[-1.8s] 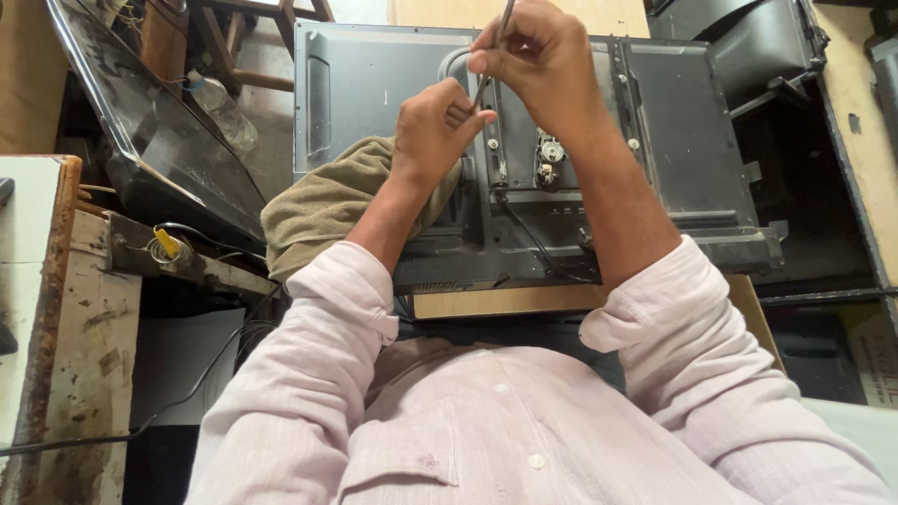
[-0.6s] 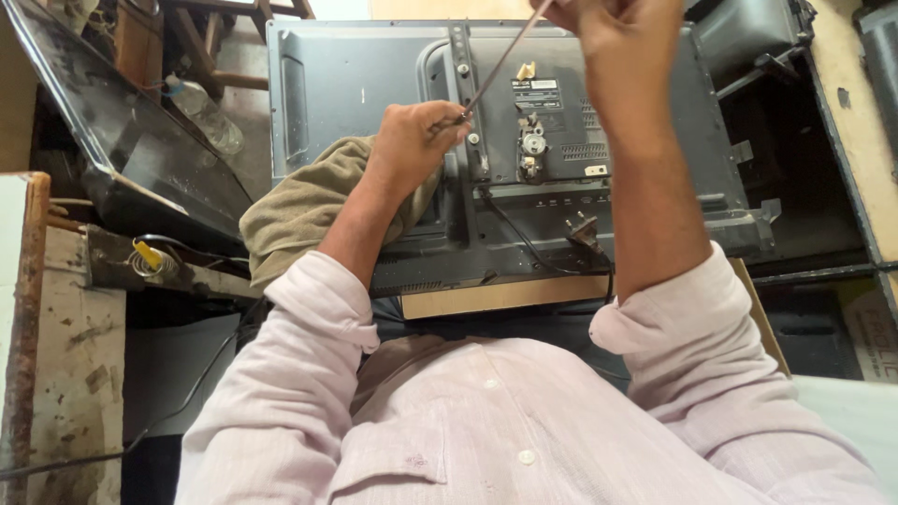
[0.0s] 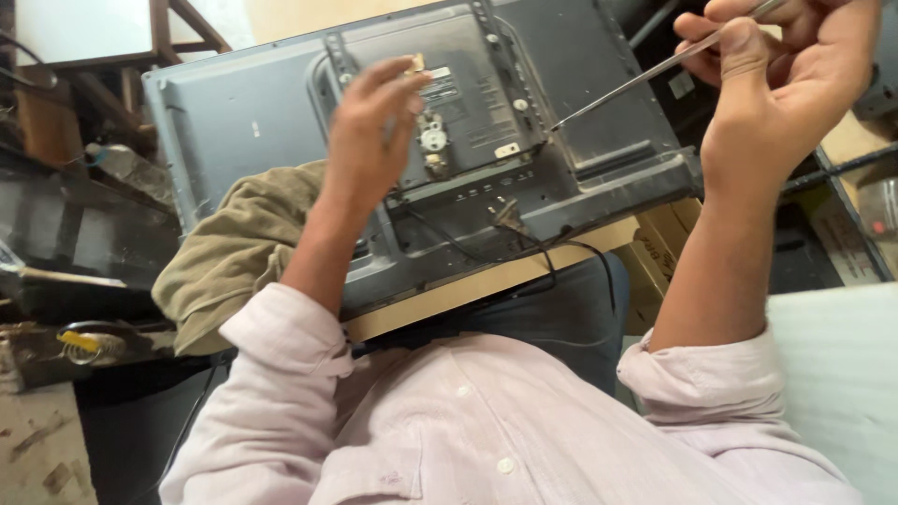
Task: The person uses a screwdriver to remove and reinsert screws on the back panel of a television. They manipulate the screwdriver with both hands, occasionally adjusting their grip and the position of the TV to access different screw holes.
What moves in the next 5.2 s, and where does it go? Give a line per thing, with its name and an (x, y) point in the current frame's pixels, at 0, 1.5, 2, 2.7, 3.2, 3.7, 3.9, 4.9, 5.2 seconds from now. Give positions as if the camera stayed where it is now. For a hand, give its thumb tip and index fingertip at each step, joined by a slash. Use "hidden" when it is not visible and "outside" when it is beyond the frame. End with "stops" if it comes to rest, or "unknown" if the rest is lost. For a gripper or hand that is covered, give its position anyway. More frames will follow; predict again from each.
long screwdriver with red handle: (723, 35) (611, 82) (603, 81) (615, 80) (683, 84) (743, 78) (735, 80) (605, 97) (625, 86)
black power cord with plug: (526, 252) (526, 252) (526, 252) (562, 234) (554, 238) stops
left hand: (421, 102)/(431, 81) (586, 170)/(554, 154) (572, 174)/(551, 153) (534, 293)/(536, 279) (518, 209)/(522, 178) (432, 128)/(434, 118) (396, 107)/(397, 91) (481, 125)/(488, 98) (534, 190)/(549, 155)
right hand: (734, 13)/(751, 4) (583, 108)/(591, 89) (584, 111)/(595, 90) (597, 105)/(604, 72) (666, 86)/(688, 78) (711, 80)/(735, 68) (699, 88)/(716, 67) (599, 77)/(619, 75) (629, 63)/(630, 64)

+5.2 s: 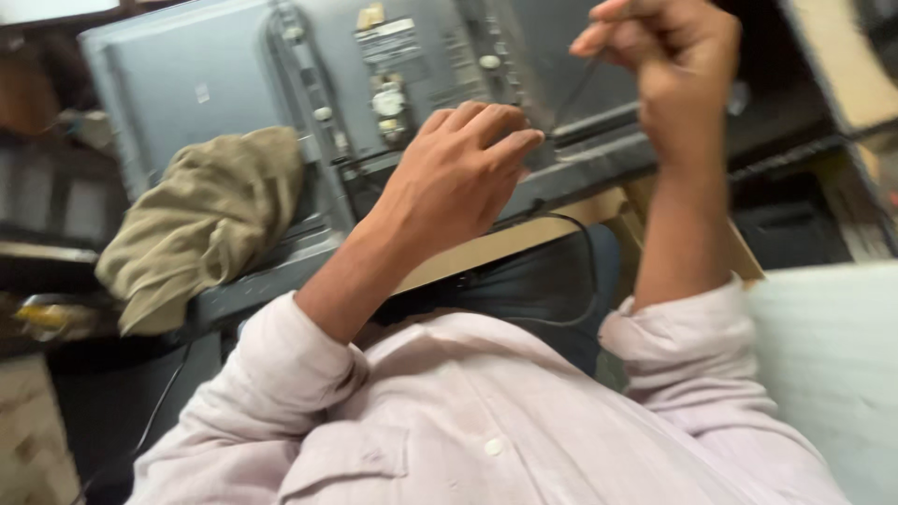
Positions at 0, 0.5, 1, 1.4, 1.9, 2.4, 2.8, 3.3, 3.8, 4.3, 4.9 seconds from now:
long screwdriver with red handle: (603, 49) (653, 47) (718, 51) (727, 73) (718, 60) (653, 7) (639, 15) (635, 14) (683, 20) (690, 30) (388, 81)
olive green cloth: (203, 224) (207, 214) (520, 5) (559, 92) (564, 21) outside (193, 206) (168, 199) (187, 210) stops
left hand: (506, 167)/(521, 128) (172, 217)/(165, 184) (451, 56)/(469, 6) (518, 108)/(555, 80) (491, 68)/(521, 24) (220, 165)/(201, 97) (260, 226)/(218, 187) (274, 201)/(225, 177) (438, 195)/(433, 149) (404, 92)/(400, 79) (371, 204)/(371, 185)
right hand: (609, 22)/(609, 23) (634, 31)/(642, 24) (656, 73)/(660, 53) (656, 88)/(664, 65) (640, 84)/(656, 64) (627, 16)/outside (629, 16)/outside (625, 9)/outside outside (688, 16)/outside (367, 105)/(362, 79)

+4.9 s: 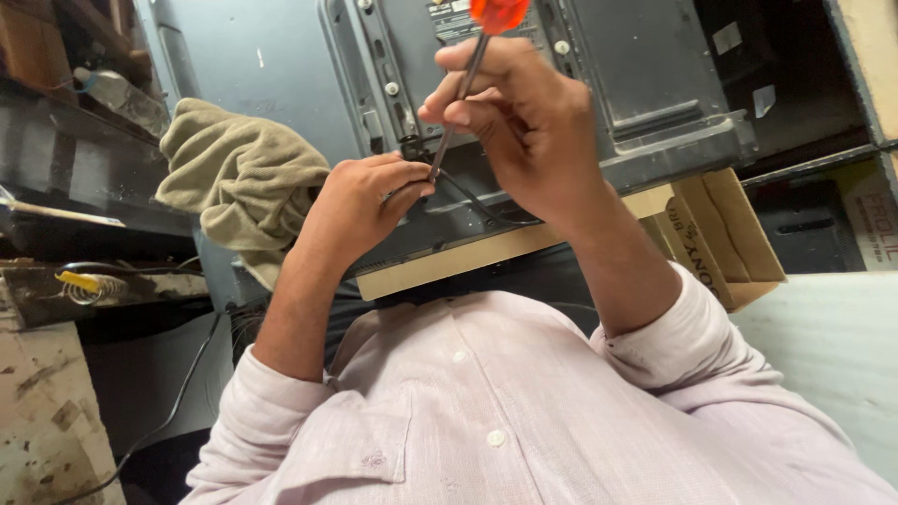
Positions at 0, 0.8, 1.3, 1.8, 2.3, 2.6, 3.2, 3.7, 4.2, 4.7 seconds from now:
long screwdriver with red handle: (474, 63) (444, 103) (451, 108) (441, 90) (444, 109) (443, 107) (668, 24) (864, 122) (321, 138) (152, 257)
left hand: (433, 190)/(434, 170) (435, 183)/(437, 165) (442, 191)/(438, 155) (440, 182)/(433, 155) (445, 177)/(421, 163) (416, 167)/(418, 146) (452, 177)/(456, 150) (487, 101)/(493, 44) (325, 308)/(335, 291) (237, 411)/(248, 378)
right hand: (460, 90)/(462, 62) (420, 141)/(431, 125) (427, 148)/(413, 111) (425, 135)/(418, 107) (413, 148)/(409, 115) (412, 150)/(413, 117) (629, 45)/outside (761, 135)/(793, 110) (503, 334)/(477, 338) (482, 369)/(475, 354)

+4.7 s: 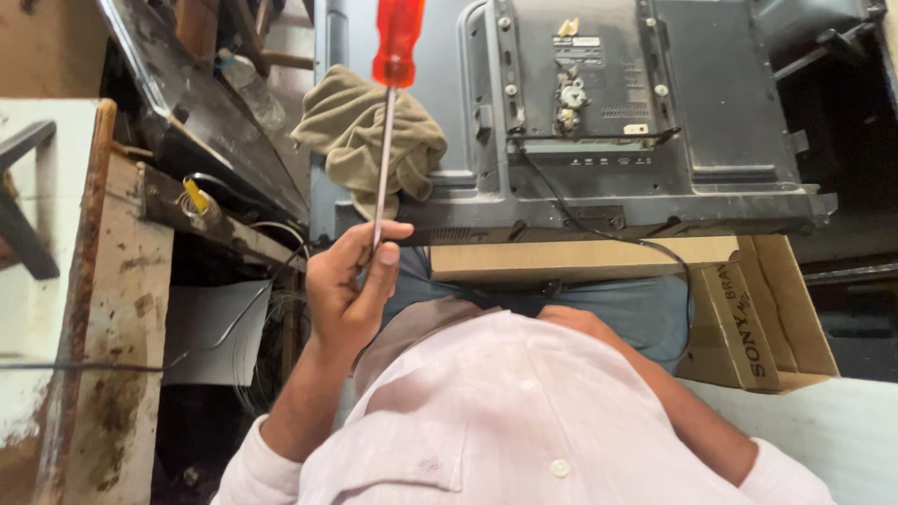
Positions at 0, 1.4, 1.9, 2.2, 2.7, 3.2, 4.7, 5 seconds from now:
long screwdriver with red handle: (390, 105) (473, 148) (626, 216) (798, 184) (835, 181) (841, 168) (869, 197) (891, 245)
olive green cloth: (368, 133) (368, 133) (368, 133) (375, 126) outside outside (740, 8) (791, 166)
left hand: (394, 245)/(403, 228) (438, 268)/(447, 253) (493, 279)/(494, 258) (443, 157)/(415, 84) outside outside (744, 37)/(739, 23) (778, 147)/(801, 154)
right hand: (538, 343)/(532, 331) (536, 353)/(531, 351) (596, 231)/(599, 214) (795, 178)/(785, 193) (861, 164)/(838, 166) (853, 154)/(827, 157) (881, 199)/(852, 192) outside/(887, 239)

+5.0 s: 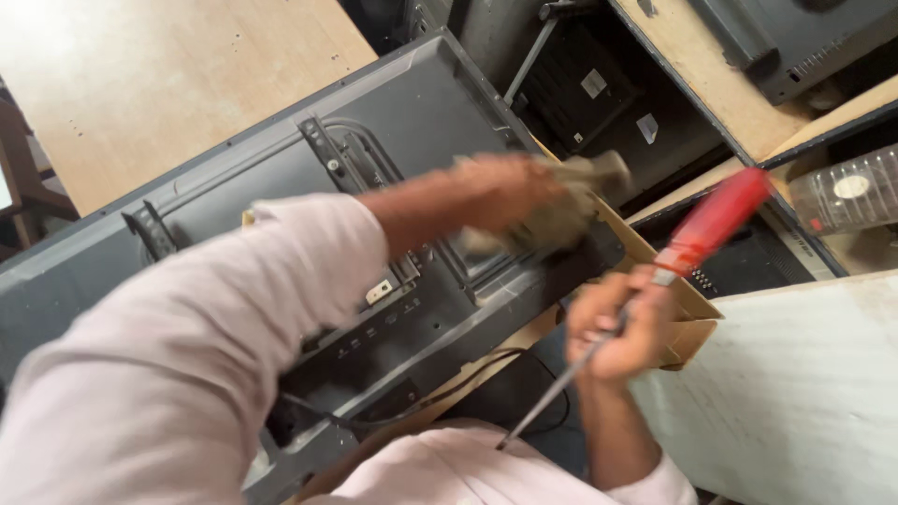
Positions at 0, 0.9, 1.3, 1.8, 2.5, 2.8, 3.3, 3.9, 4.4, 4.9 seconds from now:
long screwdriver with red handle: (645, 295) (787, 291) (714, 167) (646, 148) (599, 138) (611, 139) (626, 130) (627, 124) (740, 143) hidden
olive green cloth: (547, 208) (330, 131) (39, 406) (59, 429) (114, 449) stops
left hand: (526, 198)/(551, 186) (240, 106)/(189, 8) (91, 414)/(23, 387) (133, 453)/(5, 410) (480, 361)/(479, 302) (509, 291)/(508, 261) (550, 226)/(551, 215) (550, 220)/(547, 212) (485, 202)/(495, 194) (267, 279)/(281, 262)
right hand: (671, 296)/(640, 287) (832, 274)/(823, 264) (680, 163)/(697, 164) (601, 156)/(624, 157) (584, 146)/(587, 128) (594, 142)/(597, 126) (584, 127)/(605, 122) (625, 136)/(627, 117) (796, 148)/(765, 119) unknown

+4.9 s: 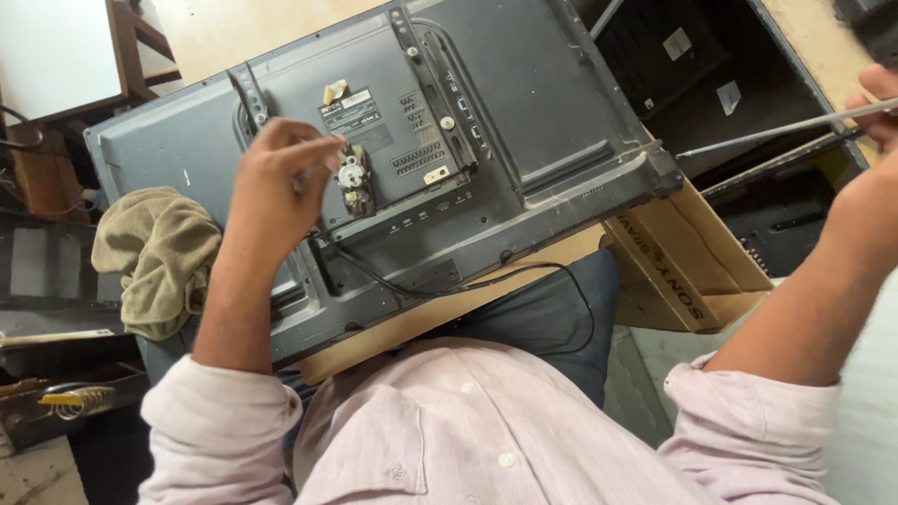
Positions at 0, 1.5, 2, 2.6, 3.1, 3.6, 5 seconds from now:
long screwdriver with red handle: hidden (754, 71) (734, 96) (736, 83) (756, 87) (867, 78) (563, 188)
left hand: (335, 160)/(350, 144) (706, 152)/(678, 129) (698, 142)/(694, 114) (719, 127)/(700, 106) (723, 117)/(699, 89) (642, 159)/(653, 139) (401, 211)/(416, 188)

